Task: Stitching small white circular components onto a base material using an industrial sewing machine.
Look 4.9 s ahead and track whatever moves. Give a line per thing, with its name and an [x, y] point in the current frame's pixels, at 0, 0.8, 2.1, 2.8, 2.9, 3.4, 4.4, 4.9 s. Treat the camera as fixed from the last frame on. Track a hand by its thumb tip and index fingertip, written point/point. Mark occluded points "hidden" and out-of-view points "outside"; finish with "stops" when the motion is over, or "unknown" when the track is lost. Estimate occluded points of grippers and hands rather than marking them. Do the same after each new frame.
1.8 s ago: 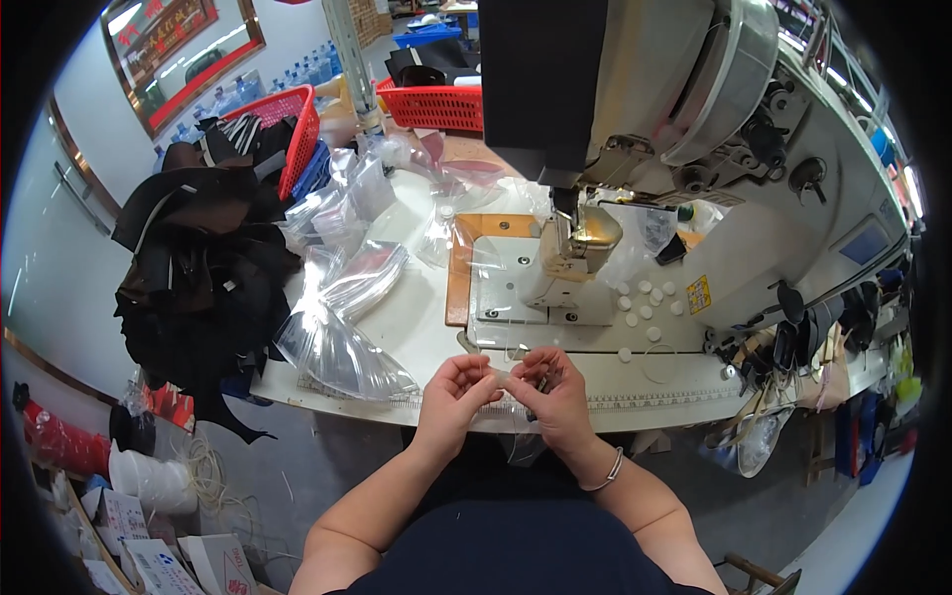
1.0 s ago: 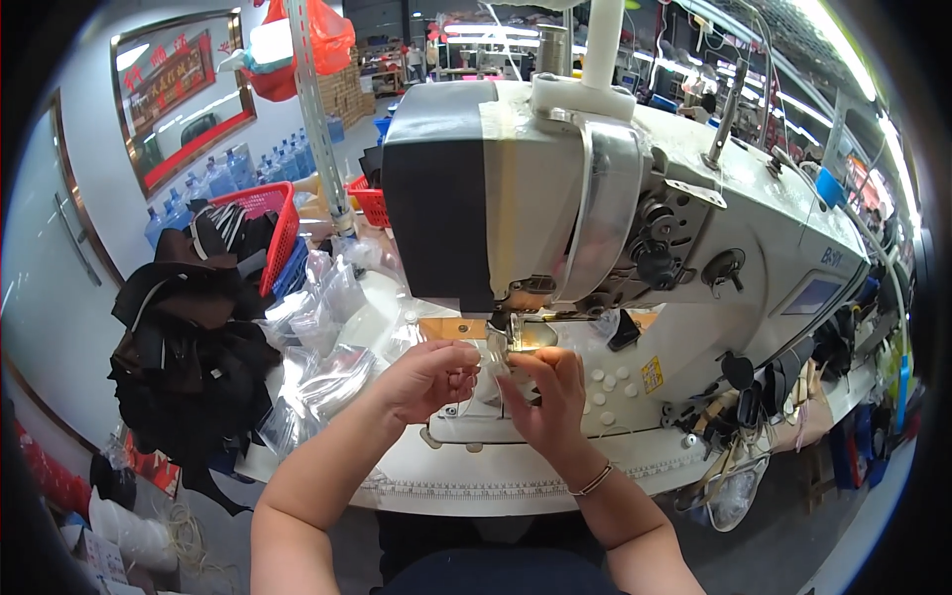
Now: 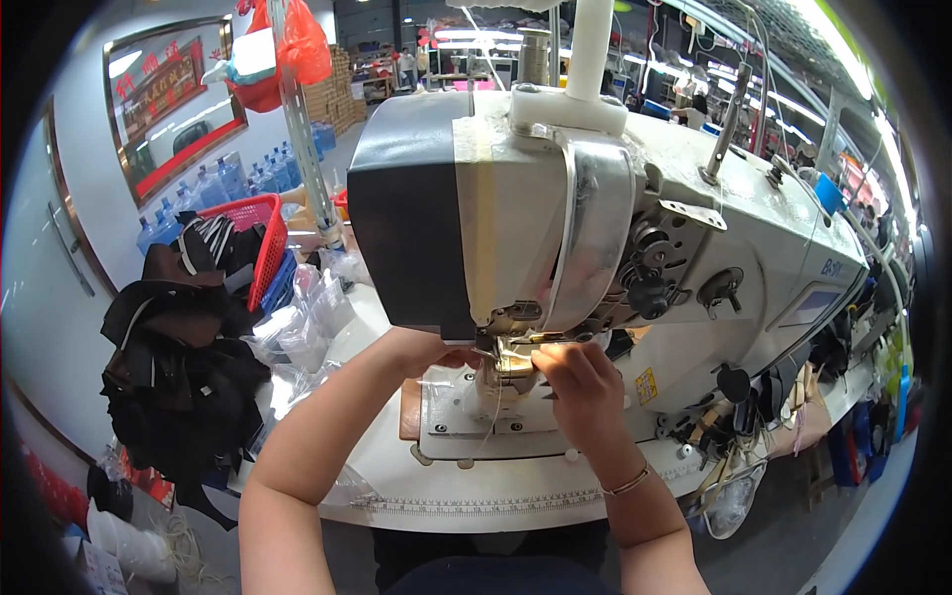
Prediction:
metal thread snips: hidden hidden hidden [574, 401] [591, 382] [591, 362] hidden hidden
left hand: [502, 312]/[506, 269] [475, 360]/[493, 340] [491, 356]/[493, 358] [485, 351]/[487, 357] [486, 355]/[487, 361] [489, 365]/[488, 368] [484, 358]/[486, 353] [492, 367]/[479, 362]
right hand: [561, 373]/[545, 357] [565, 383]/[549, 370] [574, 352]/[566, 346] [549, 389]/[559, 365] [560, 383]/[564, 367] [576, 347]/[575, 342] [563, 383]/[541, 368] [562, 356]/[547, 344]

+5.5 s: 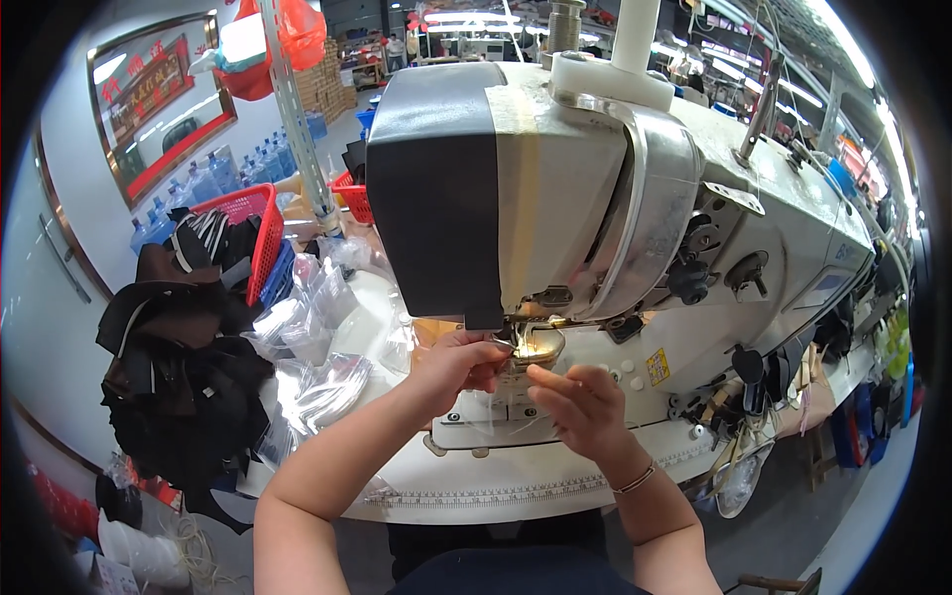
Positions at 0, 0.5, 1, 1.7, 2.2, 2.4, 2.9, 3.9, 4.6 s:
clear plastic piece with white disc: [521, 353] [526, 354] [517, 351] [519, 351] [516, 351] [520, 353] [520, 355] [469, 345] [423, 484]
metal thread snips: hidden hidden hidden hidden hidden [588, 379] [594, 364] hidden [445, 486]
left hand: [499, 345]/[506, 350] [515, 354]/[509, 376] [495, 333]/[497, 306] [504, 348]/[501, 360] [498, 344]/[501, 347] [499, 348]/[496, 348] [498, 347]/[499, 346] [443, 327]/[442, 328] [409, 496]/[421, 501]
right hand: [551, 399]/[541, 392] [585, 365]/[573, 358] [602, 332]/[592, 326] [568, 368]/[550, 355] [576, 359]/[552, 344] [560, 365]/[569, 357] [559, 366]/[563, 378] [600, 415]/[595, 391] [455, 504]/[451, 477]

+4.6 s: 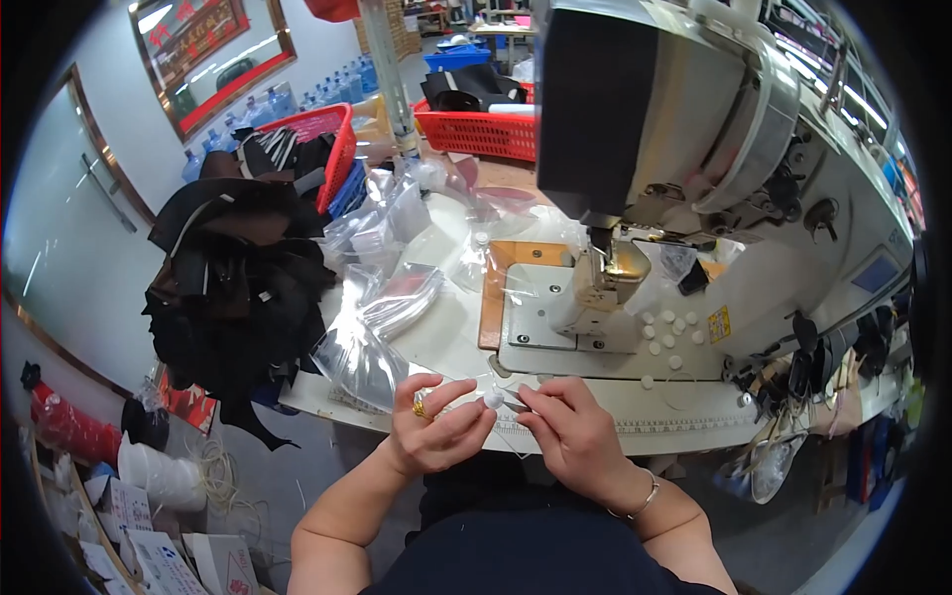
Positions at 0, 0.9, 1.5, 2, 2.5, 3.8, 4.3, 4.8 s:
clear plastic piece with white disc: [492, 399] [487, 368] [509, 361] hidden hidden hidden [509, 236] [512, 242]
metal thread snips: [518, 402] [575, 378] [551, 372] hidden hidden hidden hidden hidden
left hand: [475, 411]/[489, 416] [471, 389]/[481, 383] [483, 371]/[493, 373] [463, 239]/[452, 236] [481, 222]/[459, 228] [465, 208]/[475, 207] [469, 265]/[489, 226] [481, 268]/[498, 238]
right hand: [524, 422]/[526, 391] [571, 385]/[577, 362] [546, 378]/[548, 361] [743, 384]/[756, 371] [874, 324]/[890, 305] [844, 324]/[867, 296] [845, 348]/[857, 332] [837, 323]/[862, 294]

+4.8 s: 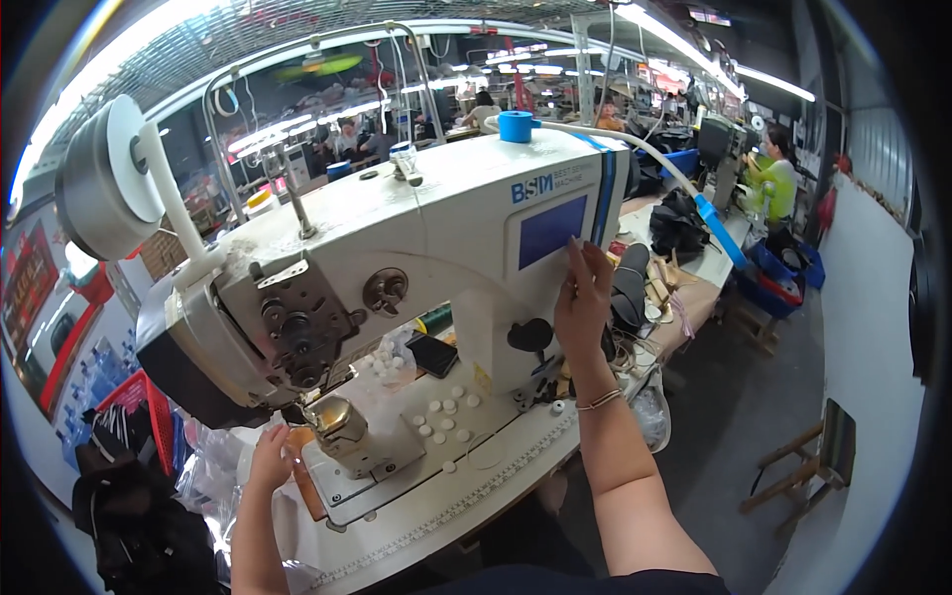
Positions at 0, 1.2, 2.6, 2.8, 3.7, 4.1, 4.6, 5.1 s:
clear plastic piece with white disc: [286, 431] [295, 415] hidden hidden [288, 456] stops
metal thread snips: hidden hidden hidden hidden [461, 464] [457, 460] [481, 443] [478, 454]
left hand: [291, 457]/[288, 428] [307, 424]/[307, 415] [230, 548]/[213, 547] [239, 543]/[222, 545] [344, 526]/[348, 522] [361, 541]/[363, 532] [328, 512]/[315, 491] [317, 531]/[299, 525]
right hand: [575, 284]/[574, 243] [477, 444]/[457, 438] [601, 259]/[595, 247] [576, 296]/[570, 279] [456, 470]/[462, 464] [459, 464]/[462, 463] [460, 449]/[462, 453] [456, 454]/[454, 459]

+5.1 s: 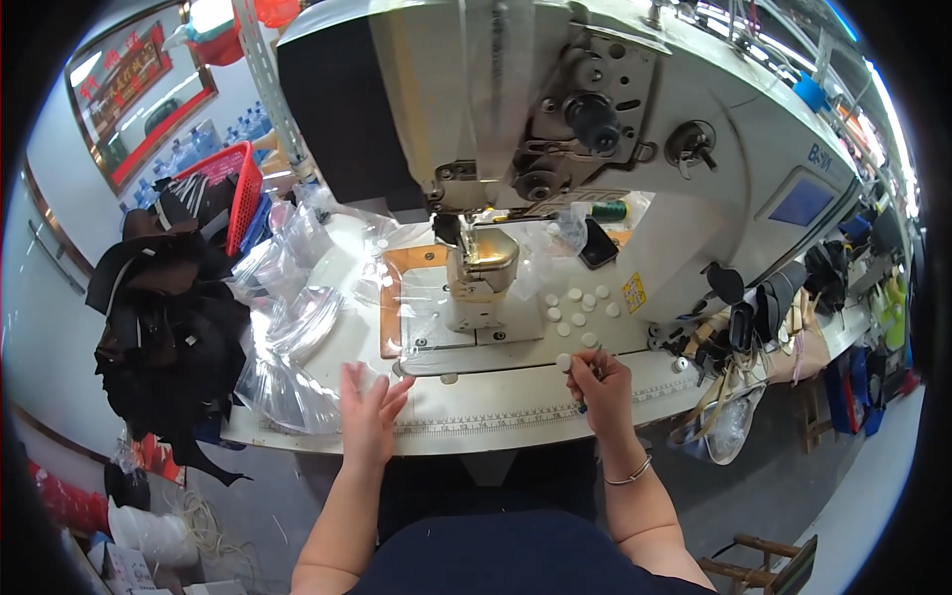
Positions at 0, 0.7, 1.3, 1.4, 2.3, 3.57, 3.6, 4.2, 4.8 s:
small white disc: [564, 361] [526, 384] [523, 381] [523, 384] hidden [437, 408] [437, 408] [442, 409] [445, 406]
metal thread snips: [597, 370] [556, 414] [557, 407] [557, 399] [509, 382] [491, 400] [490, 401] [498, 398] [502, 394]
clear plastic piece: hidden hidden hidden hidden [416, 397] [457, 418] stops
left hand: [382, 376]/[359, 358] [518, 395]/[518, 386] [518, 388]/[517, 383] [517, 389]/[518, 388] [402, 382]/[416, 370] [443, 417]/[447, 406] stops
right hand: [574, 359]/[569, 362] [536, 393]/[540, 386] [532, 393]/[538, 385] [539, 385]/[543, 377] [481, 387]/[484, 388] [461, 413]/[462, 412] [461, 413]/[463, 413] [472, 413]/[463, 408] [472, 411]/[467, 398]

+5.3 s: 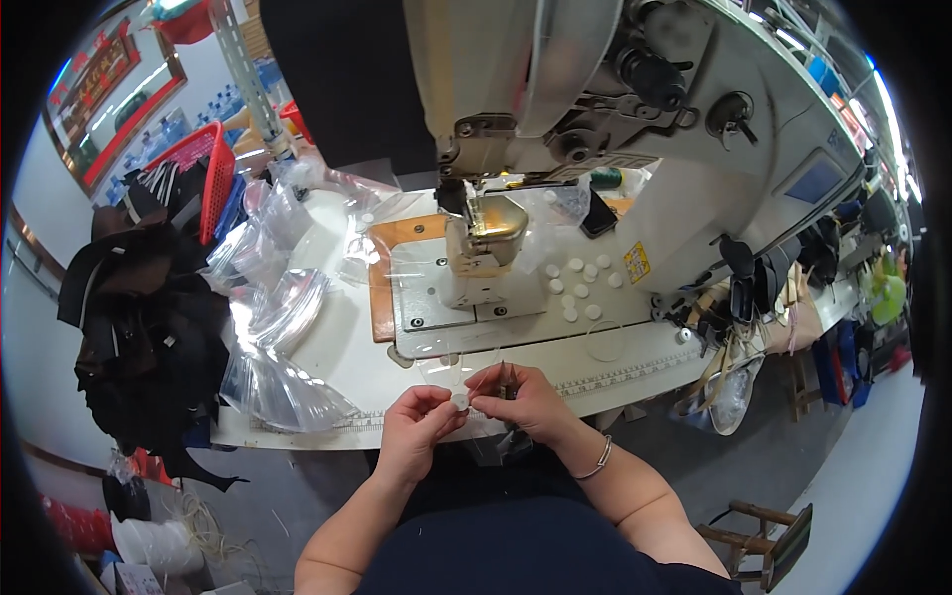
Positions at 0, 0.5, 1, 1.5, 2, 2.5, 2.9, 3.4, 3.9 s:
clear plastic piece with white disc: [366, 254] [366, 254] [366, 254] [366, 254] [366, 254] [366, 254] [364, 230] [300, 248] [357, 372]
metal thread snips: [506, 382] [513, 386] [513, 384] [495, 379] [490, 370] [493, 361] [494, 362] [526, 359] [539, 352]
clear plastic piece: [467, 408] [473, 405] [471, 400] [455, 391] [450, 384] [455, 374] [450, 368] [487, 379] [481, 374]
clear plastic piece with white disc: [366, 219] [366, 219] [366, 219] [366, 219] [366, 219] [366, 219] [372, 206] [302, 226] [351, 356]
left hand: [451, 403]/[444, 394] [458, 407]/[452, 396] [460, 405]/[455, 396] [446, 399]/[441, 390] [440, 401]/[437, 382] [352, 227]/[336, 235] [387, 243]/[380, 225] [328, 260]/[329, 231] [379, 396]/[370, 337]
right hand: [477, 402]/[472, 385] [484, 408]/[477, 390] [485, 407]/[481, 390] [468, 398]/[465, 382] [463, 397]/[459, 377] [467, 385]/[464, 369] [464, 388]/[464, 373] [501, 384]/[497, 364] [524, 373]/[524, 344]

